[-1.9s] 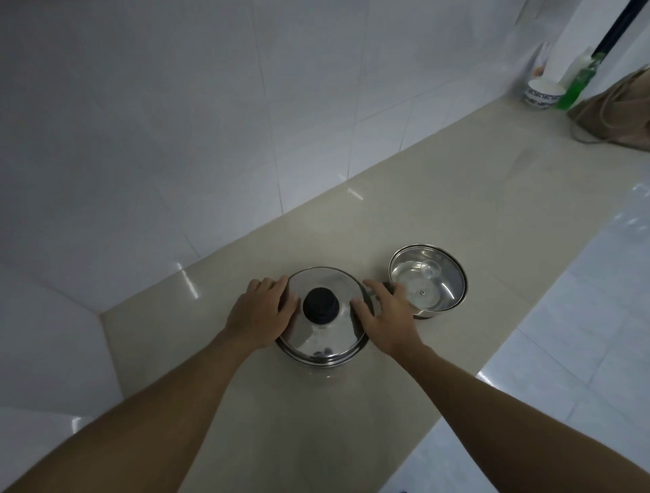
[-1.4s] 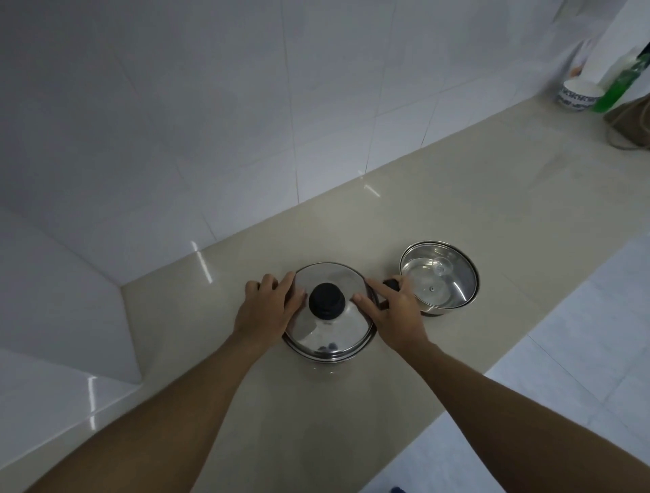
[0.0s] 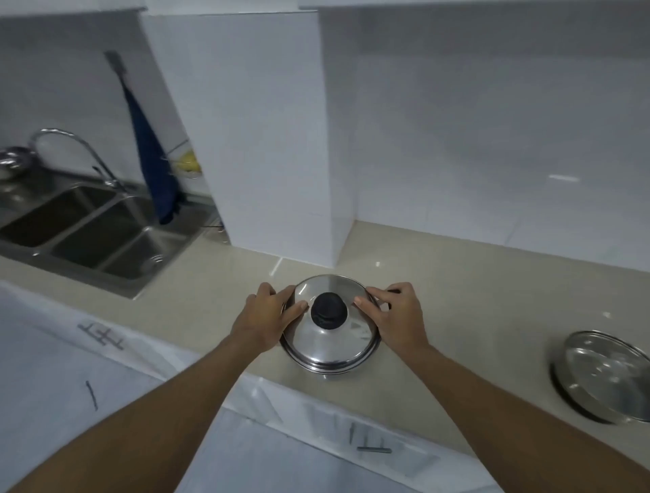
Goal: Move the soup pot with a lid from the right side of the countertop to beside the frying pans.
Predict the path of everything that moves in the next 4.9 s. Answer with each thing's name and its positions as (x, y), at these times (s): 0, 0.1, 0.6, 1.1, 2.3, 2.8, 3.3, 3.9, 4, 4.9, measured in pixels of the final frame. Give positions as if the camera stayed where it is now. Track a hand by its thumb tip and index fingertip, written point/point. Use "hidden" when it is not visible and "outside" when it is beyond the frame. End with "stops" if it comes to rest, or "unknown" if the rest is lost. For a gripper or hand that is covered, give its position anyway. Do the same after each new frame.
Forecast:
steel soup pot with black-knobbed lid: (329, 324) (293, 330) (88, 375) outside outside outside outside outside outside outside
left hand: (304, 301)/(294, 301) (267, 309)/(260, 306) (45, 357)/(53, 350) outside outside outside outside outside outside outside
right hand: (358, 301)/(365, 292) (323, 307)/(331, 296) (120, 333)/(142, 317) outside/(5, 289) outside outside outside outside outside outside

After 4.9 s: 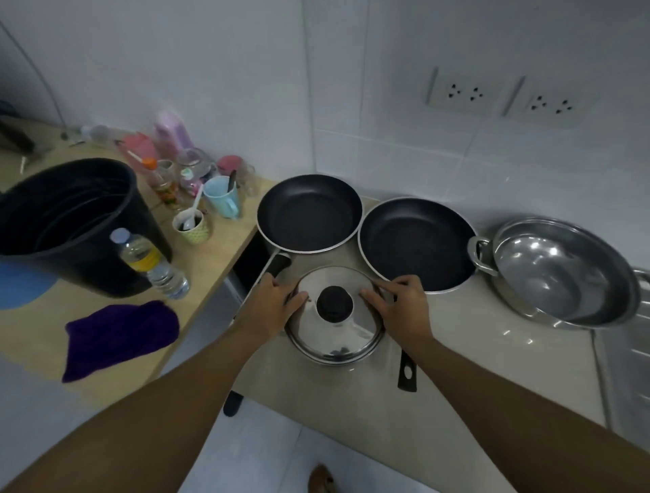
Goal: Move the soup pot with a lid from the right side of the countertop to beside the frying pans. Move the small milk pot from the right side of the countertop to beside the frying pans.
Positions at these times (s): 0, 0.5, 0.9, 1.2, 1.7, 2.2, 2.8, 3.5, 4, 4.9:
steel soup pot with black-knobbed lid: (334, 315) (331, 307) (331, 282) (334, 273) (335, 274) (335, 274) hidden hidden hidden hidden
left hand: (303, 294)/(297, 287) (310, 294)/(313, 271) (311, 263)/(313, 248) (315, 254)/(319, 239) (319, 250)/(324, 232) (511, 297)/(499, 267) outside unknown
right hand: (364, 292)/(372, 285) (354, 291)/(363, 271) (355, 268)/(367, 255) (357, 261)/(370, 249) (368, 262)/(381, 242) (579, 340)/(592, 313) outside unknown

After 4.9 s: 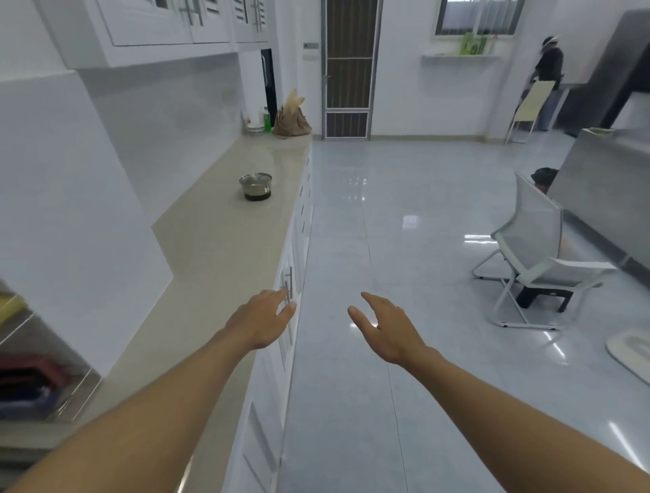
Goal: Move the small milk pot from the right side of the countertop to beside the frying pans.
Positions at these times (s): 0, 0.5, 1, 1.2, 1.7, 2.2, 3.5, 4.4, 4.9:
small open steel milk pot: (256, 186) (256, 186) (256, 186) (256, 186) (256, 186) (256, 186) (245, 181) (216, 235) (184, 319)
left hand: (293, 300)/(286, 287) (307, 229)/(300, 224) (314, 193)/(307, 192) (307, 183)/(300, 182) (279, 165)/(277, 165) (254, 169)/(250, 170) (235, 173)/(227, 173) (209, 223)/(194, 223) (179, 304)/(155, 309)
right hand: (353, 307)/(364, 292) (348, 230)/(356, 225) (346, 192)/(350, 192) (336, 183)/(339, 183) (304, 162)/(308, 164) (272, 162)/(273, 164) (243, 169)/(238, 167) (204, 214)/(194, 216) (161, 294)/(145, 302)

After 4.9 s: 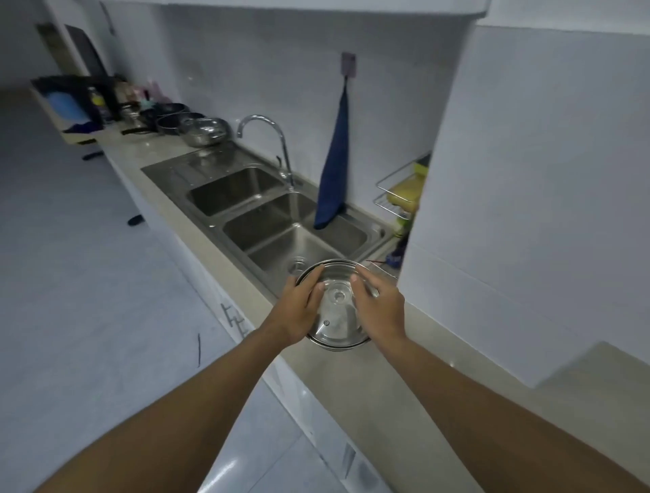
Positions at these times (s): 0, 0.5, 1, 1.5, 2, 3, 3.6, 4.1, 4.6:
small open steel milk pot: (336, 304) (221, 264) (134, 228) (114, 183) (104, 157) (115, 122) (144, 128) (149, 138) (151, 135)
left hand: (321, 282)/(330, 266) (196, 243)/(203, 231) (104, 205)/(114, 198) (87, 161)/(96, 156) (82, 137)/(91, 133) (102, 106)/(109, 104) (138, 116)/(146, 116) (144, 127)/(153, 126) (147, 125)/(157, 126)
right hand: (353, 278)/(354, 268) (227, 236)/(227, 229) (134, 198)/(138, 194) (114, 159)/(118, 157) (106, 137)/(109, 136) (118, 107)/(122, 106) (147, 115)/(152, 115) (152, 127)/(158, 127) (150, 122)/(164, 124)

